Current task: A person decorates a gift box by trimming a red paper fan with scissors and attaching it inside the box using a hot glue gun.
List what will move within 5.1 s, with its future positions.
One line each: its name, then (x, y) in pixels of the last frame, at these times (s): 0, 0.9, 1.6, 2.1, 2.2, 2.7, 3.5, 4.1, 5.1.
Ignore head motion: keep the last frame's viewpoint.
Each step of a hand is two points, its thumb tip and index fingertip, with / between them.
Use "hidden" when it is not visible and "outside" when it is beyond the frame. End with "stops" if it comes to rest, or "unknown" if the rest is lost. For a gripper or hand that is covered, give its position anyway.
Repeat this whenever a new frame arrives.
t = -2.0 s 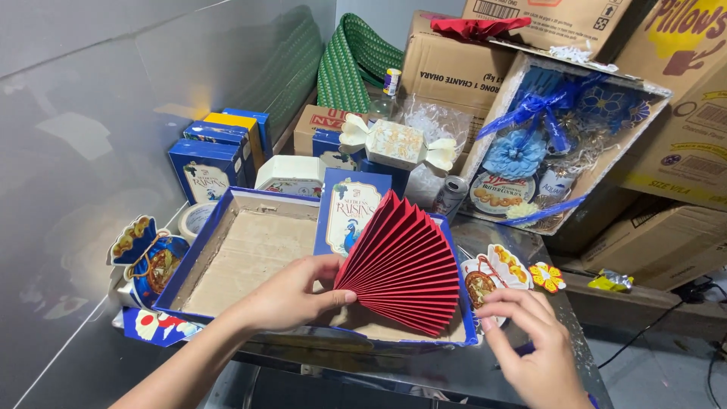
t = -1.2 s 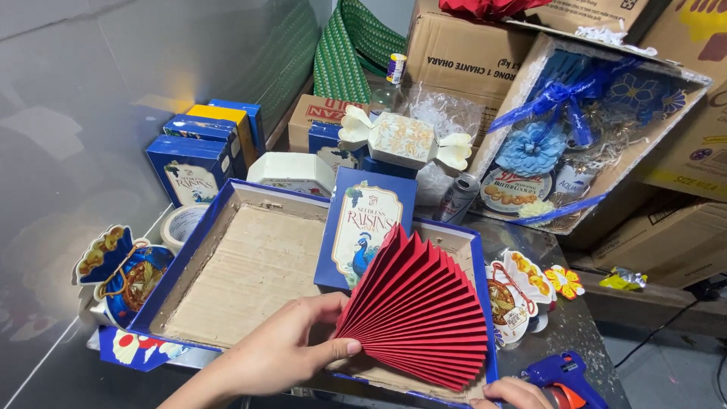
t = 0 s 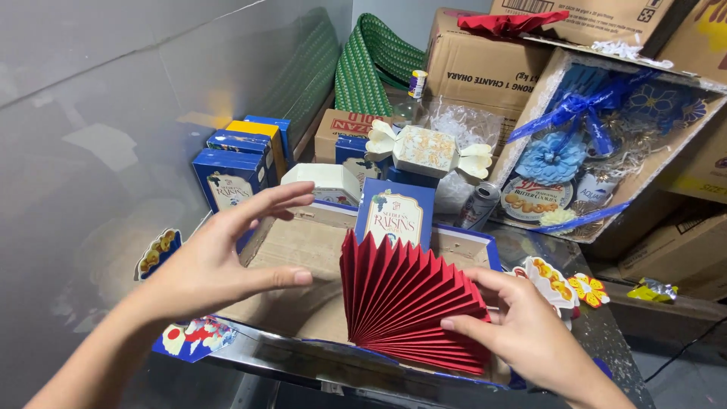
red pleated paper fan: (409, 301) (354, 299) (358, 304) (359, 305) (360, 307) (358, 306) (357, 301) (354, 304) (351, 347)
blue cardboard gift box tray: (346, 290) (346, 290) (346, 290) (346, 290) (346, 290) (353, 295) (352, 298) (356, 303) (365, 311)
left hand: (307, 278)/(312, 187) (278, 301)/(283, 271) (249, 315)/(246, 305) (252, 324)/(240, 312) (251, 323)/(246, 309) (248, 321)/(250, 311) (247, 317)/(248, 311) (261, 299)/(288, 252) (264, 362)/(286, 308)
right hand: (441, 318)/(433, 280) (399, 314)/(396, 273) (431, 345)/(428, 277) (517, 348)/(511, 347) (519, 362)/(496, 361) outside/(473, 362) (475, 405)/(469, 383) (432, 342)/(419, 301) (445, 396)/(428, 347)

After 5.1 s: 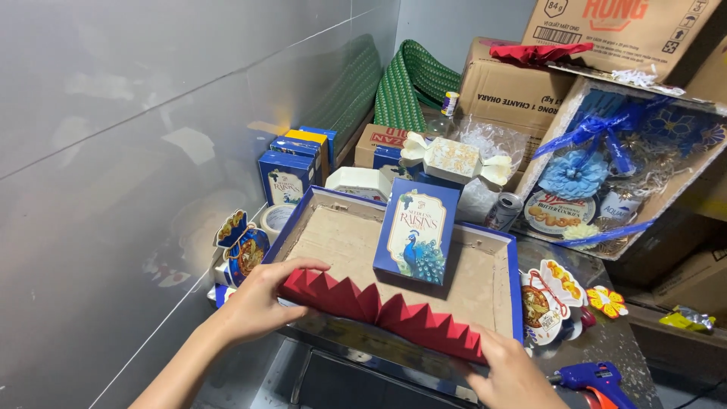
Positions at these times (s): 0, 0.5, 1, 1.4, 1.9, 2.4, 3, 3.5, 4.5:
red pleated paper fan: (378, 311) (367, 371) (364, 376) (361, 386) (358, 392) (354, 401) outside outside outside
blue cardboard gift box tray: (392, 278) (391, 292) (386, 296) (384, 299) (384, 308) (386, 309) (380, 333) (376, 329) (377, 326)
blue peacock raisins box: (416, 233) (411, 249) (402, 292) (401, 300) (399, 305) (400, 305) (396, 336) stops
left hand: (310, 310)/(330, 271) (303, 345)/(311, 326) (287, 403)/(308, 308) (353, 305)/(353, 244) (299, 302)/(305, 298) (274, 324)/(278, 323) (263, 341)/(266, 339) (272, 336)/(272, 335) (279, 334)/(264, 341)
right hand: (455, 365)/(443, 323) outside/(427, 371) outside/(428, 374) outside/(426, 385) outside/(425, 391) outside/(427, 388) outside/(432, 400) outside/(559, 385) (459, 407)/outside

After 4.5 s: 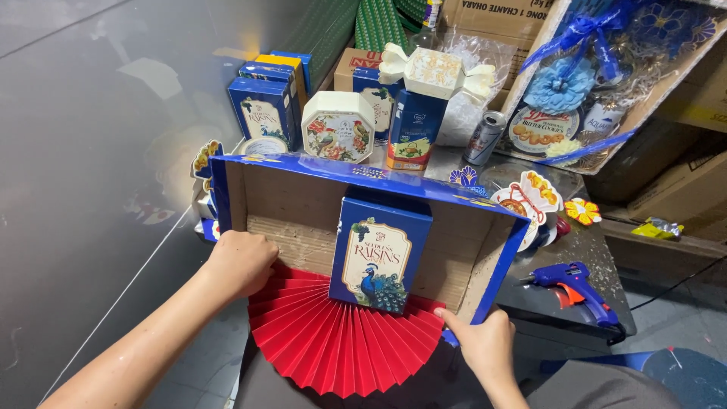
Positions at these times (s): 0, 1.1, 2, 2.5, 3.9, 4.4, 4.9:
red pleated paper fan: (341, 341) (344, 337) (346, 334) (345, 330) (362, 286) stops
blue cardboard gift box tray: (363, 248) (366, 245) (363, 245) (362, 242) (373, 209) stops
blue peacock raisins box: (379, 254) (379, 253) (378, 252) (378, 248) (393, 208) stops
left hand: (269, 261)/(255, 268) (269, 266)/(259, 256) (262, 240)/(263, 253) (258, 250)/(254, 264) (245, 204)/(236, 242) stops
right hand: (441, 310)/(467, 320) (441, 304)/(464, 329) (442, 301)/(466, 330) (449, 293)/(457, 315) (473, 262)/(460, 249) (470, 284)/(464, 266) (470, 287)/(466, 272)

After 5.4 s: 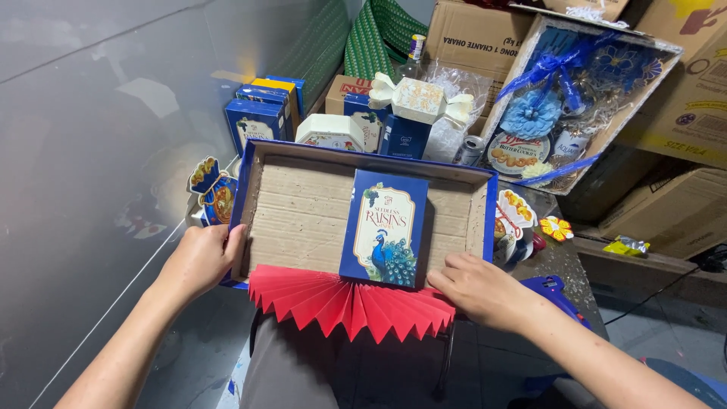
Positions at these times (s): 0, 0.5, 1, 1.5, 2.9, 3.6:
red pleated paper fan: (352, 306) (353, 310) (351, 310) (353, 270) (366, 224) (366, 224)
blue peacock raisins box: (384, 228) (385, 231) (384, 233) (385, 216) (398, 187) (387, 169)
left hand: (242, 224)/(230, 258) (240, 228)/(231, 262) (241, 229)/(223, 261) (254, 200)/(238, 228) (299, 269)/(241, 238) (370, 274)/(302, 242)
right hand: (453, 290)/(443, 285) (450, 295)/(455, 282) (470, 283)/(492, 282) (485, 288)/(513, 282) (401, 194)/(429, 167) (395, 182)/(427, 139)

